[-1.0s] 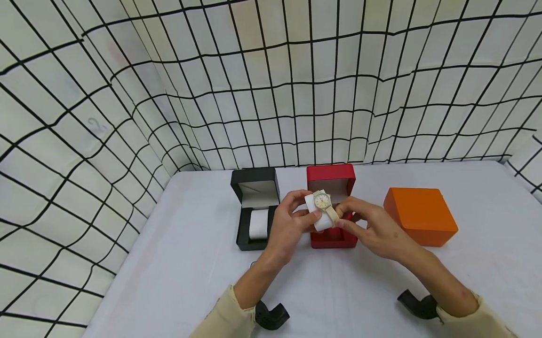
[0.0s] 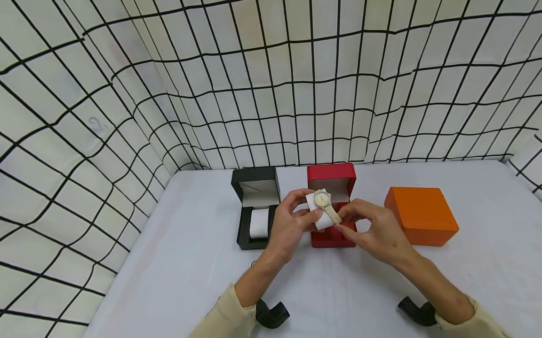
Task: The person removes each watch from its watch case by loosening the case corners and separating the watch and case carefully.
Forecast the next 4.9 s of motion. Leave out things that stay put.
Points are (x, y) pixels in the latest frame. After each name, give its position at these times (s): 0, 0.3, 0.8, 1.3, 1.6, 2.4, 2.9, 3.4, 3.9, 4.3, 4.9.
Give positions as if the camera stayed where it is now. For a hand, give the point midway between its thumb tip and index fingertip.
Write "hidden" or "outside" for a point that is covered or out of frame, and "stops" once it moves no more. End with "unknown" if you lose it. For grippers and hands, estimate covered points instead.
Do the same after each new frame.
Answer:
cream round-faced watch: (326, 204) (328, 205) (332, 212) (333, 211) (338, 213) (341, 215) (339, 213) (343, 205) (348, 202) (348, 207) (343, 215)
white watch cushion: (321, 210) (322, 212) (326, 217) (326, 217) (329, 219) (329, 221) (327, 221) (330, 220) (327, 215) (324, 211) (321, 210)
left hand: (307, 200) (309, 201) (313, 206) (314, 206) (318, 208) (317, 210) (317, 210) (318, 209) (313, 204) (309, 201) (307, 200)
right hand: (327, 224) (328, 226) (329, 232) (328, 224) (327, 215) (330, 215) (329, 214) (331, 203) (336, 197) (338, 200) (334, 210)

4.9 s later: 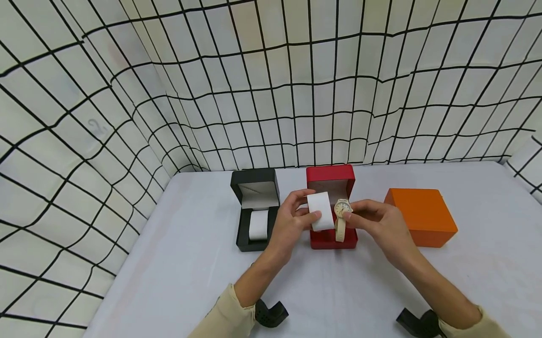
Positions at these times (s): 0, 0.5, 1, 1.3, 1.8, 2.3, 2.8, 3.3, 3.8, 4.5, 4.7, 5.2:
cream round-faced watch: (342, 216) (342, 221) (339, 227) (338, 234) (336, 245) (335, 257) (335, 266) stops
right hand: (333, 211) (333, 216) (332, 222) (330, 228) (329, 238) (326, 249) (325, 257) (327, 261) (329, 263) (331, 253) (331, 238) (328, 218)

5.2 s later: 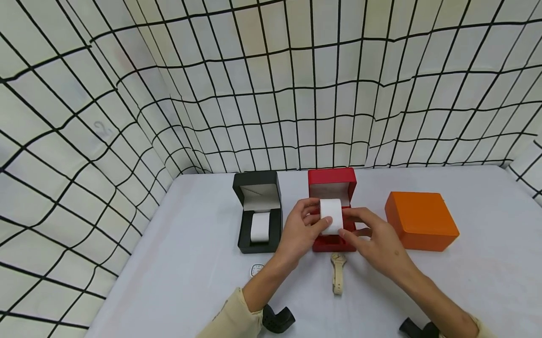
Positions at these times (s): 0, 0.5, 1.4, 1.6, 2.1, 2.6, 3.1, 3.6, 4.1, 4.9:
left hand: (314, 209) (317, 213) (316, 218) stops

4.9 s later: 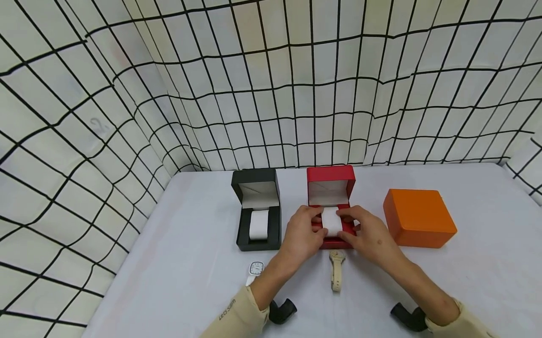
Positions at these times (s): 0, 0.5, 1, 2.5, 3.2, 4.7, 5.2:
left hand: (314, 219) (314, 221) (314, 221) (325, 219) (336, 219) (362, 219) (370, 222)
right hand: (327, 223) (326, 224) (326, 226) (341, 216) (353, 210) (401, 203) (404, 204)

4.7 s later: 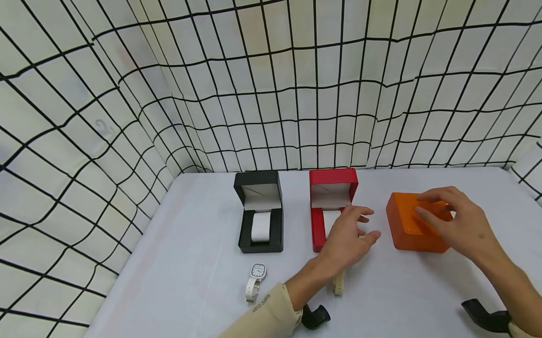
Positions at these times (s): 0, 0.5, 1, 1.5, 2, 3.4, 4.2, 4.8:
left hand: (365, 222) (373, 225) (377, 228) (382, 232) (397, 240) (394, 237) (395, 235) (394, 230)
right hand: (405, 206) (407, 208) (408, 210) (409, 213) (414, 218) (417, 213) (420, 195) (422, 188)

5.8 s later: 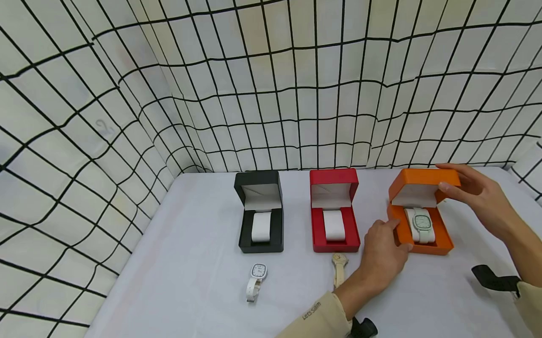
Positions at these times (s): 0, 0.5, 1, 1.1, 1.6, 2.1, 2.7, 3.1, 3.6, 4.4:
right hand: (426, 176) (427, 172) (436, 181) (439, 188) (419, 211) (410, 216) (404, 221) (405, 224) (409, 224) (413, 214)

